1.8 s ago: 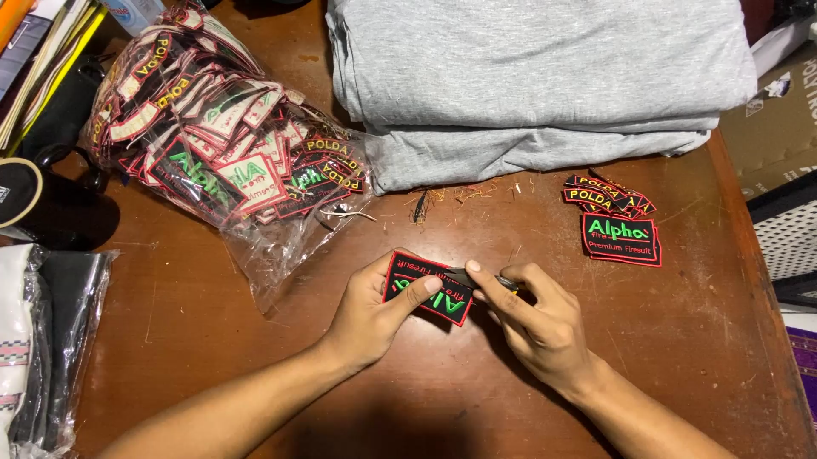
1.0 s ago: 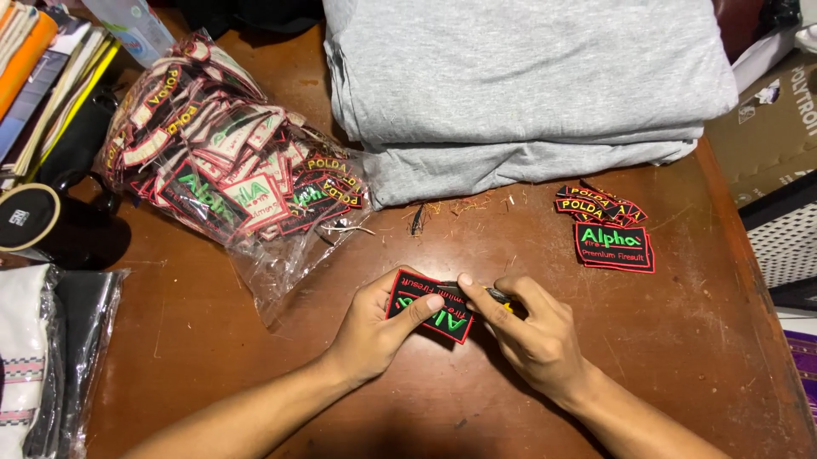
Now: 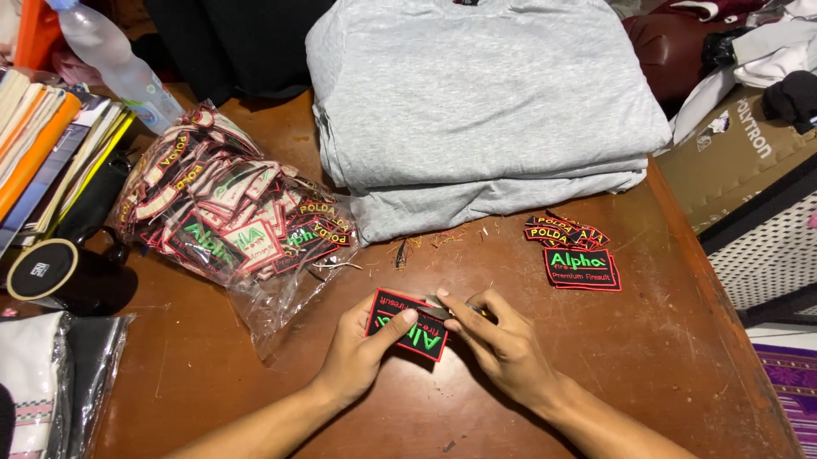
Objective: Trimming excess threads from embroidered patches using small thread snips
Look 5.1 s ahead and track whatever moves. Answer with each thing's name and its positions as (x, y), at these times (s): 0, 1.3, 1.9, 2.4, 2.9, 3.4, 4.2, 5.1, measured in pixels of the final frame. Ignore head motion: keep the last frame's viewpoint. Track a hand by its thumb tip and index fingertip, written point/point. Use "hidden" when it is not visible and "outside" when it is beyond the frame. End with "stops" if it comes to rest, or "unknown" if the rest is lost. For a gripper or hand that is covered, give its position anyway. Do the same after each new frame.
black rectangular Alpha patch: (407, 325) (431, 315) (438, 304) (433, 316) (448, 318) (440, 320) (573, 259) (573, 259)
yellow and black thread snips: (457, 311) (487, 319) (502, 305) (492, 320) (488, 317) (494, 316) (657, 232) (493, 310)
left hand: (412, 315)/(420, 307) (407, 307)/(411, 307) (399, 295)/(404, 283) (389, 290)/(410, 282) (414, 318)/(425, 318) (418, 317)/(424, 311) (409, 321)/(417, 314) (322, 267)/(333, 239)
right hand: (451, 329)/(444, 294) (458, 312)/(459, 318) (477, 291)/(473, 298) (455, 310)/(456, 305) (452, 320)/(464, 309) (458, 316)/(462, 308) (651, 233)/(643, 237) (485, 297)/(500, 310)

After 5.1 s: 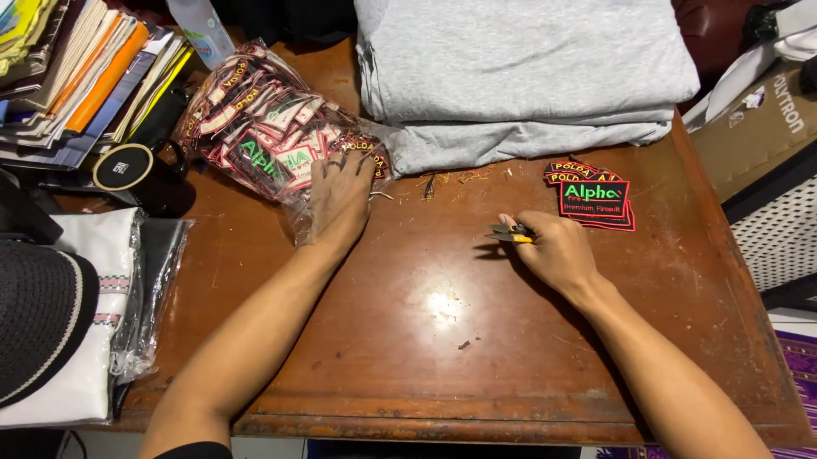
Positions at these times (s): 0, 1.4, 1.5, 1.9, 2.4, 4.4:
yellow and black thread snips: (512, 235) (503, 263) (501, 263) (511, 236) (514, 234) (528, 216)
small curved POLDA patch: hidden (459, 231) (461, 232) (448, 221) (442, 216) (478, 217)
left hand: (357, 193)/(370, 168) (462, 252)/(460, 222) (453, 236)/(460, 231) (439, 222)/(445, 224) (436, 217)/(439, 218) (461, 323)/(458, 367)
right hand: (506, 222)/(519, 236) (477, 237)/(470, 221) (478, 237)/(468, 223) (485, 240)/(482, 210) (492, 225)/(485, 238) (497, 211)/(493, 208)

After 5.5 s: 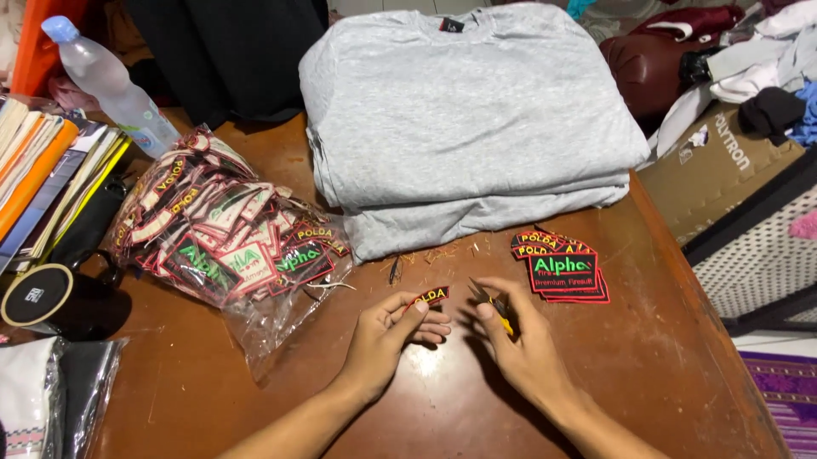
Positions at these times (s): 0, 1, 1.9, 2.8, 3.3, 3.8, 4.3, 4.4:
yellow and black thread snips: (497, 312) (486, 301) (481, 303) stops
right hand: (482, 309)/(480, 284) (475, 321)/(462, 293) (471, 321)/(457, 293) stops

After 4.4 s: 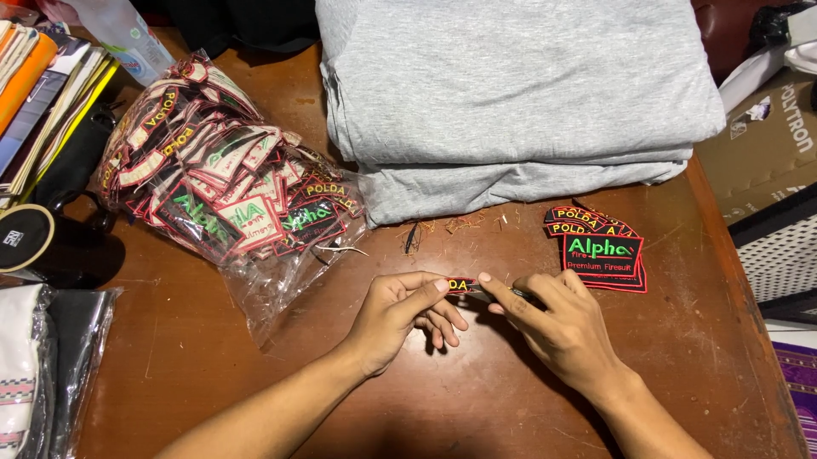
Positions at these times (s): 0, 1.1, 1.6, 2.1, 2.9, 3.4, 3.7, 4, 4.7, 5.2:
yellow and black thread snips: (509, 292) (499, 296) (497, 299) (493, 298) stops
small curved POLDA patch: (447, 286) (448, 286) (447, 290) (449, 285) (459, 295) (455, 291) (457, 296) stops
left hand: (448, 285)/(464, 292) (447, 287)/(463, 294) (446, 288)/(463, 298) (447, 287)/(463, 294) (455, 296)/(455, 297) stops
right hand: (497, 309)/(484, 278) (497, 312)/(483, 281) (496, 314)/(483, 284) (503, 290)/(490, 270) (489, 313)/(487, 280) (492, 307)/(491, 274) (493, 308)/(489, 274) stops

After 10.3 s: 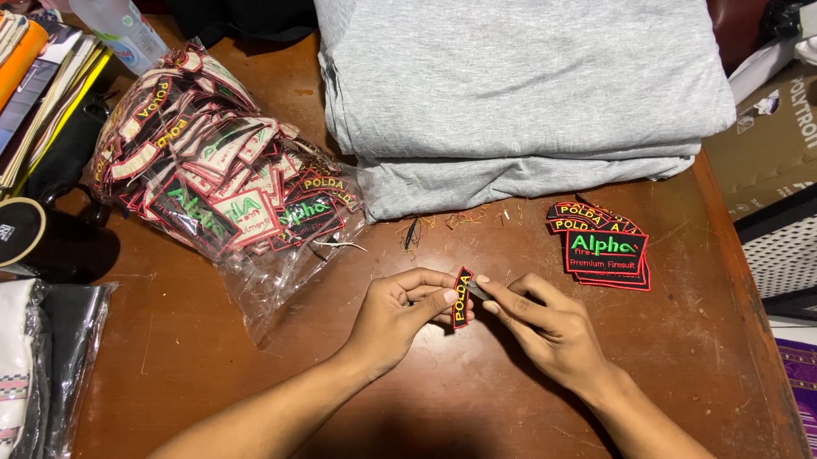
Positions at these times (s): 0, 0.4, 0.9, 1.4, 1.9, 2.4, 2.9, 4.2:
yellow and black thread snips: (492, 297) (492, 299) (490, 300) (489, 298) (489, 299) (498, 296) (519, 298) (498, 295)
right hand: (490, 315)/(484, 279) (491, 317)/(480, 282) (490, 317)/(479, 282) (488, 315)/(479, 282) (487, 315)/(478, 283) (490, 306)/(478, 280) (496, 309)/(499, 249) (491, 308)/(489, 270)

